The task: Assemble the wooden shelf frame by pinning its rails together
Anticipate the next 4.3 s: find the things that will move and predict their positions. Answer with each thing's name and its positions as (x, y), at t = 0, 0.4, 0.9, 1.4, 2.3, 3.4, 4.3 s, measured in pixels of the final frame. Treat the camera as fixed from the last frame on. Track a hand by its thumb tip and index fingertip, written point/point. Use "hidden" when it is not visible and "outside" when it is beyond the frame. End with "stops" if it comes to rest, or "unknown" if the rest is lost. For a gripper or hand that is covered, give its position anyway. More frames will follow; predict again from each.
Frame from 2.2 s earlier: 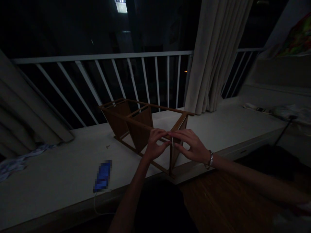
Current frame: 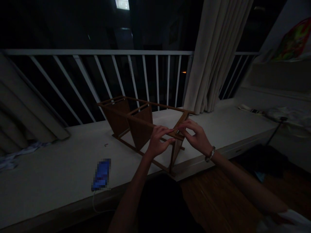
small silver hex key: (178, 131) (169, 127) (168, 132) (177, 134) (178, 132) (178, 132) (176, 127)
right hand: (182, 130)/(178, 129) (178, 133)/(173, 131) (179, 134)/(172, 132) (182, 139)/(176, 132) (186, 139)/(176, 133) (183, 131)/(176, 132) (179, 132)/(175, 130)

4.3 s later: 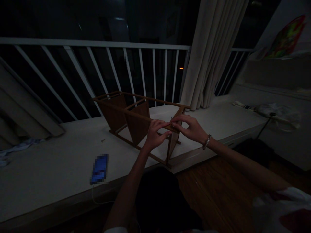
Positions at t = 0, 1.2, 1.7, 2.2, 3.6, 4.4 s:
small silver hex key: (172, 120) (176, 129) (174, 126) (175, 123) (174, 124) (171, 127)

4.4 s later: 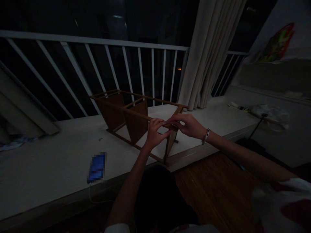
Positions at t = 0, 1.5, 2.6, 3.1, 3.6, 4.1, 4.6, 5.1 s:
small silver hex key: (171, 124) (169, 121) (173, 118) (172, 118) (174, 119) (176, 122) stops
left hand: (171, 132)/(168, 123) (171, 132)/(169, 123) (173, 127)/(170, 119) stops
right hand: (174, 123)/(167, 122) (175, 123)/(170, 123) (174, 118)/(170, 118) (174, 118)/(171, 118) (176, 119)/(172, 118) (175, 120)/(171, 119) (175, 124)/(171, 119) (177, 130)/(172, 118)

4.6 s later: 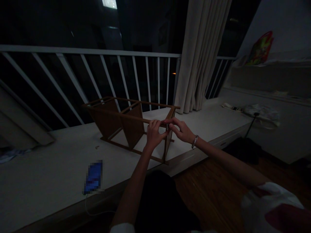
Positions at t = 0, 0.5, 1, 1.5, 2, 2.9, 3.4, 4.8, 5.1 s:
small silver hex key: (168, 127) (169, 127) (172, 124) (172, 122) (170, 121) (165, 119) (162, 121) (160, 119) (164, 122)
right hand: (169, 128)/(165, 123) (172, 133)/(166, 122) (179, 129)/(169, 123) (177, 124)/(169, 123) (175, 122)/(170, 121) (169, 124)/(166, 121) (168, 123)/(165, 115) (167, 122)/(163, 122) (169, 123)/(163, 124)

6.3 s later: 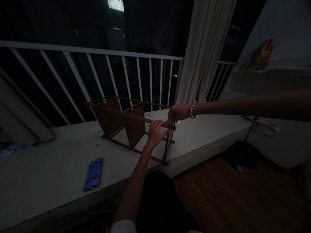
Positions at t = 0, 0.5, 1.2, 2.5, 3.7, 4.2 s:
small silver hex key: (177, 122) (167, 121) (173, 125) (171, 123) (170, 122) (172, 125)

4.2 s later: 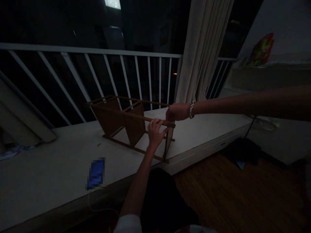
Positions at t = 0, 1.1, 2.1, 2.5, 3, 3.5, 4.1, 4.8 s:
small silver hex key: (171, 123) (164, 117) (175, 124) (169, 123) (166, 121) (164, 117) (165, 118) (175, 124)

